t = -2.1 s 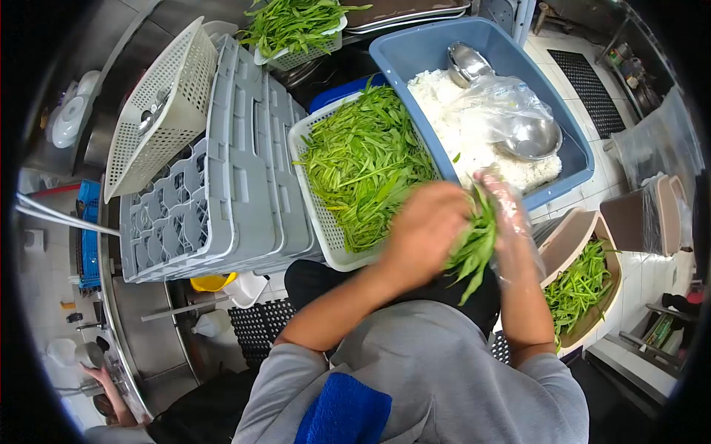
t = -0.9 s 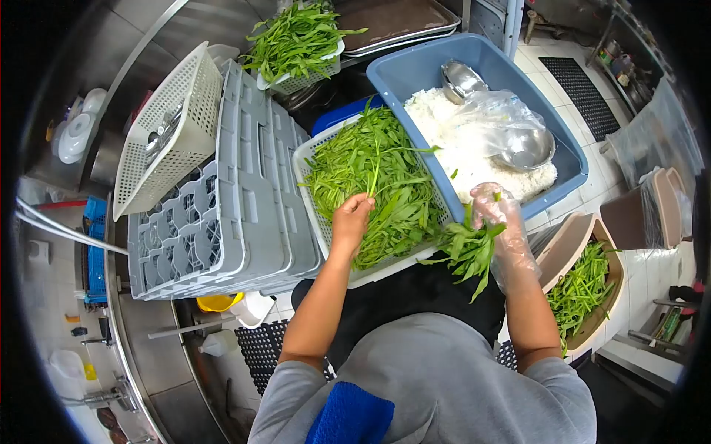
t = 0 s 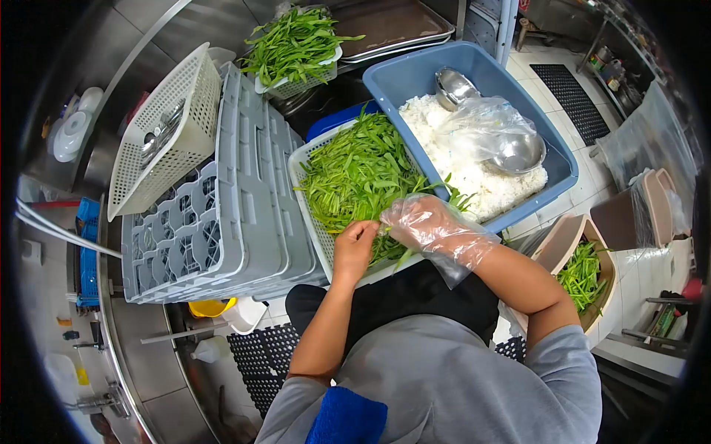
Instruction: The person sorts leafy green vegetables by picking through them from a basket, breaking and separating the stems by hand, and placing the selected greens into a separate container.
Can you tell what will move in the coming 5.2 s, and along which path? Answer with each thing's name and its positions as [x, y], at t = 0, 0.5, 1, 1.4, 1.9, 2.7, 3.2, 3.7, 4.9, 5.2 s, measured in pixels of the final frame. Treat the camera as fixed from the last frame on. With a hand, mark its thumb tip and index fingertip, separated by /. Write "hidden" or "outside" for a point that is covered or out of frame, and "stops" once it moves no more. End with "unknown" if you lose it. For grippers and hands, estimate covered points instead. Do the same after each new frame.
bunch of leafy greens: [428, 222] [425, 234] [461, 240] [485, 244] [492, 249] [491, 250] [485, 253] [448, 259] [412, 224] [408, 247]
green stalk with a long leaf: hidden hidden hidden hidden hidden [358, 186] [375, 199] [385, 206] hidden hidden
left hand: [374, 223]/[377, 226] [327, 213]/[330, 210] [480, 244]/[490, 217] [353, 228]/[349, 223] [366, 232]/[362, 224] [350, 213]/[354, 211] [367, 218]/[366, 214] [367, 227]/[362, 222] [336, 228]/[336, 223] [464, 214]/[466, 182]
right hand: [395, 224]/[400, 222] [395, 189]/[394, 187] [410, 232]/[401, 219] [511, 183]/[502, 179] [514, 189]/[505, 190] [510, 189]/[500, 189] [504, 191]/[492, 193] [429, 215]/[426, 211] [411, 170]/[410, 170] [390, 230]/[390, 220]

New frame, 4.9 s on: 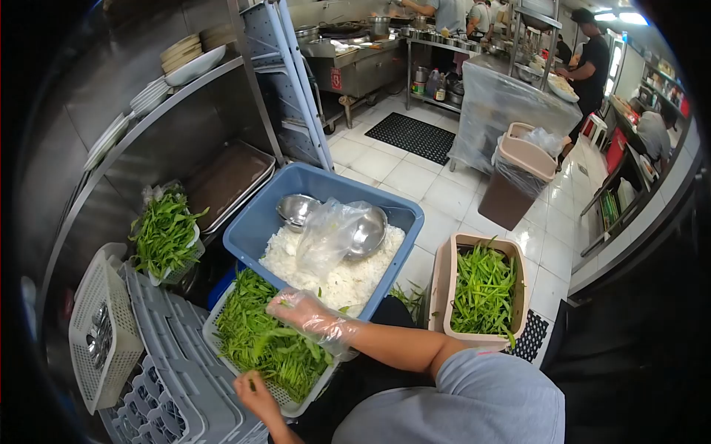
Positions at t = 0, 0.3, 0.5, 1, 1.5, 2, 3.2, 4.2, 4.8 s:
bunch of leafy greens: [298, 346] [305, 363] [310, 375] [360, 333] [360, 331] [314, 351] [329, 358] [312, 336] [317, 354]
small handful of green stalks: hidden hidden hidden hidden [261, 345] [276, 354] [281, 364] hidden [260, 372]
left hand: [255, 373]/[253, 370] [304, 328]/[295, 307] [426, 340]/[400, 293] [291, 360]/[284, 356] [263, 356]/[263, 358] [278, 366]/[273, 362] [276, 372]/[281, 370] [272, 377]/[270, 373] [266, 381]/[265, 375]
right hand: [273, 311]/[276, 309] [291, 357]/[289, 349] [297, 340]/[295, 343] [345, 283]/[345, 286] [343, 285]/[343, 288] [290, 354]/[282, 349] [297, 351]/[297, 344] [284, 305]/[278, 303] [283, 333]/[286, 335]

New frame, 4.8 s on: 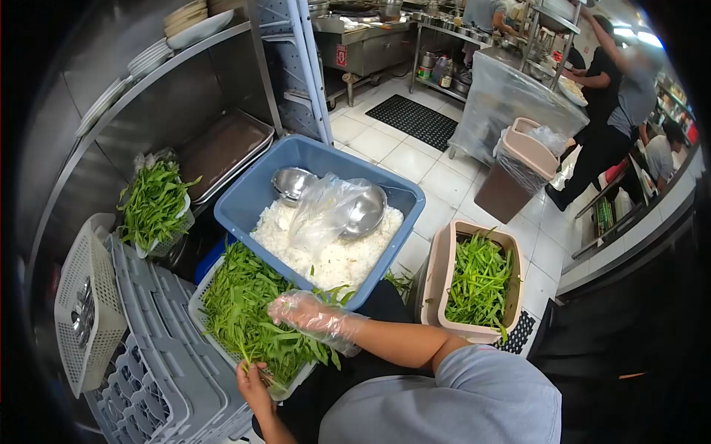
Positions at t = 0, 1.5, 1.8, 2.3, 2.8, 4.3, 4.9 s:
bunch of leafy greens: [308, 336] [285, 274] [282, 267] [302, 207] [301, 320] [281, 299] [282, 296]
small handful of green stalks: [247, 353] [237, 334] [268, 315] [265, 327] [260, 336] [256, 341] [253, 358]
left hand: [253, 362]/[252, 356] [248, 332]/[246, 319] [276, 317]/[274, 300] [271, 328]/[278, 321] [258, 335]/[271, 329] [266, 344]/[273, 343] [250, 349]/[259, 347]
right hand: [273, 313]/[276, 314] [258, 213]/[253, 219] [258, 202]/[253, 212] [305, 149]/[294, 154] [263, 298]/[263, 290] [272, 337]/[272, 331] [264, 242]/[260, 241]

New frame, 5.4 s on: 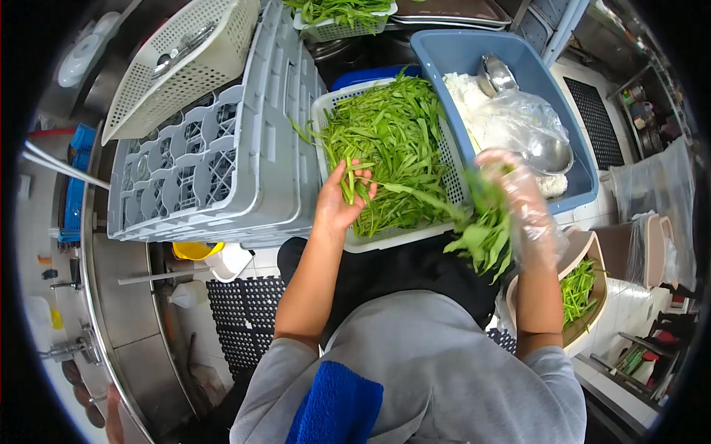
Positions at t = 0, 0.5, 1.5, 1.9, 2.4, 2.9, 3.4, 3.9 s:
bunch of leafy greens: [487, 228] [437, 201] [433, 221] [433, 225] [433, 225] [418, 222] [494, 198] [687, 223]
small handful of green stalks: [351, 175] [358, 176] [382, 145] [391, 153] [387, 152] [385, 163] [350, 124] [613, 237]
left hand: [343, 158]/[355, 160] [346, 154]/[360, 157] [398, 157]/[403, 155] [403, 170]/[405, 170] [401, 169]/[405, 168] [402, 167]/[401, 166] [383, 128]/[384, 123] [629, 247]/[624, 234]
right hand: [491, 170]/[484, 163] [387, 221]/[394, 219] [434, 175]/[424, 177] [424, 181]/[415, 179] [428, 187]/[419, 186] [417, 174]/[411, 174] [576, 162]/[550, 150] unknown

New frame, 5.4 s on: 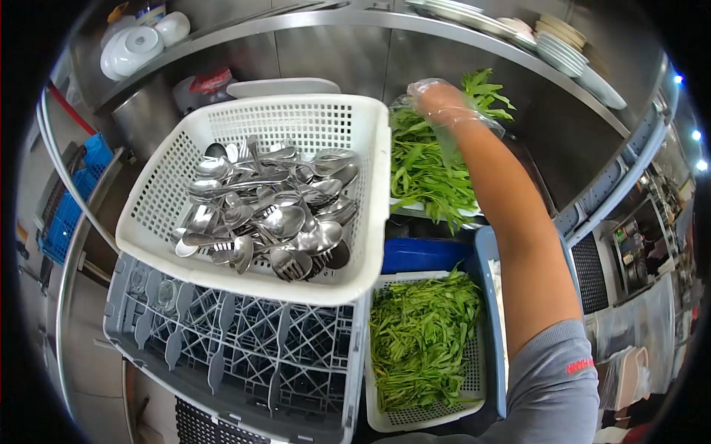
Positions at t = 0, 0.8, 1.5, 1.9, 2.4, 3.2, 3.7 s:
bunch of leafy greens: [444, 128] [409, 142] stops
left hand: [316, 418]/[320, 419] [310, 415]/[314, 416] outside [410, 425]/[408, 413] [407, 414]/[407, 407] [414, 392]/[413, 385] [402, 382]/[397, 372]
right hand: [413, 99]/[417, 93] [444, 65]/[434, 63] [539, 389]/[537, 371] [541, 382]/[543, 374] [533, 385]/[540, 374] [542, 385]/[539, 377] [544, 384]/[538, 378]

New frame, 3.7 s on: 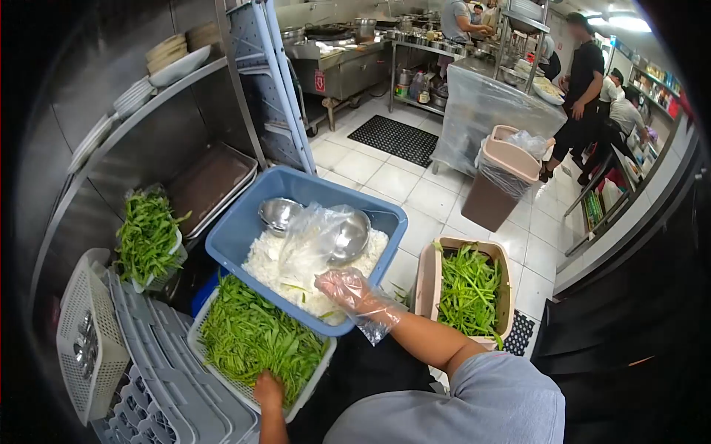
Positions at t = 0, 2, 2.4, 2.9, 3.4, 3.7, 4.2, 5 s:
thin leafy green stalk: hidden [246, 362] [260, 368] [268, 363] [269, 367] [269, 364] [260, 368] [260, 373]
left hand: [277, 376]/[268, 373] [237, 378]/[241, 381] [254, 381]/[259, 384] [260, 379]/[265, 381] [274, 382]/[277, 386] [274, 380]/[278, 378] [268, 383]/[262, 381] [267, 385]/[263, 384]

